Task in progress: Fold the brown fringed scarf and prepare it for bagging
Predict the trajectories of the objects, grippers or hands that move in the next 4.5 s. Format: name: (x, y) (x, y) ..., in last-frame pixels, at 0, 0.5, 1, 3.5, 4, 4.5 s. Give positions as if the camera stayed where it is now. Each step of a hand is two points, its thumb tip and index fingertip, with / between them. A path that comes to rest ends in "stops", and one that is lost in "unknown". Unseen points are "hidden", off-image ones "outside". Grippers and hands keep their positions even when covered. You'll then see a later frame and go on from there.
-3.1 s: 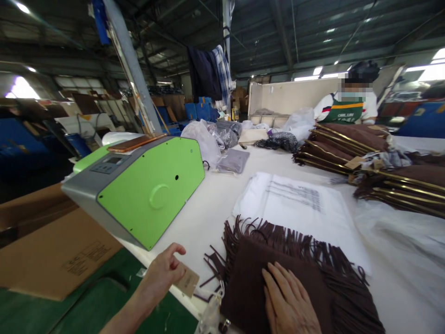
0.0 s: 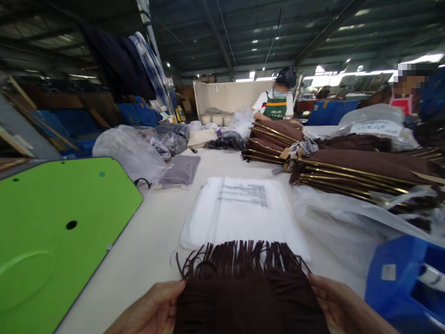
brown fringed scarf: (247, 304) (247, 288) (241, 271) hidden (248, 314) (248, 314)
small clear plastic bag: hidden hidden hidden hidden (344, 219) (350, 292)
left hand: (191, 281)/(203, 289) (208, 262)/(214, 261) (212, 257)/(220, 259) unknown
right hand: (307, 276)/(293, 283) (285, 262)/(276, 269) (261, 238)/(247, 249) unknown

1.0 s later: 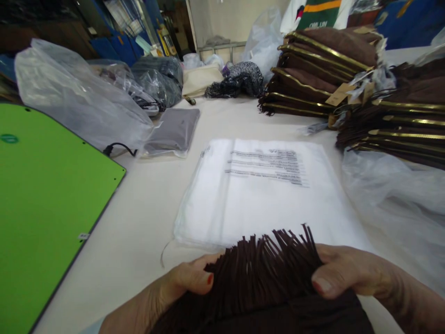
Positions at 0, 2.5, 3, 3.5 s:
brown fringed scarf: (261, 306) hidden outside outside

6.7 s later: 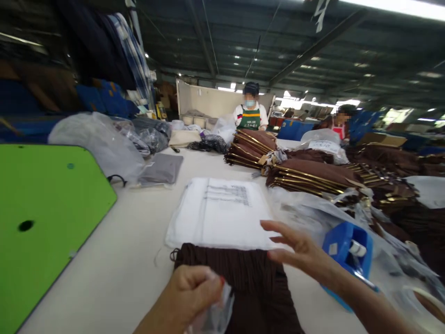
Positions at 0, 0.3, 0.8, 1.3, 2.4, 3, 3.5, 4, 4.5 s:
brown fringed scarf: (236, 289) (236, 289) (233, 316) (240, 313) (232, 298) (237, 296) stops
small clear plastic bag: (212, 309) (229, 318) (230, 278) (245, 279) (220, 269) (234, 272) stops
brown paper hang tag: hidden hidden hidden hidden outside outside outside outside (194, 281)
plastic-wrapped strap: hidden hidden hidden hidden hidden (227, 275) (197, 306) (199, 307) (206, 296)
left hand: (226, 282)/(217, 311) (220, 283)/(210, 306) (199, 264)/(201, 271) (230, 309)/(231, 270) unknown
right hand: (269, 252)/(261, 226) outside (252, 277)/(253, 273) (262, 273)/(259, 255) (225, 303)/(220, 270) (240, 290)/(246, 250) (220, 316)/(215, 286) stops

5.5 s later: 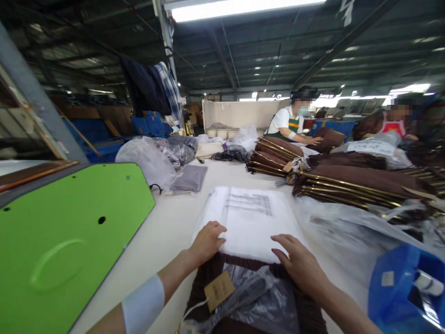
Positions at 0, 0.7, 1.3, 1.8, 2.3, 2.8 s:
left hand: (223, 243)/(227, 236) (232, 231)/(231, 234) (240, 240)/(235, 234) (231, 233)/(230, 233) (213, 223)/(218, 226) (205, 219)/(202, 220)
right hand: (274, 253)/(267, 242) (261, 242)/(261, 247) (260, 240)/(272, 238) (261, 228)/(272, 236) (273, 238)/(269, 245) unknown

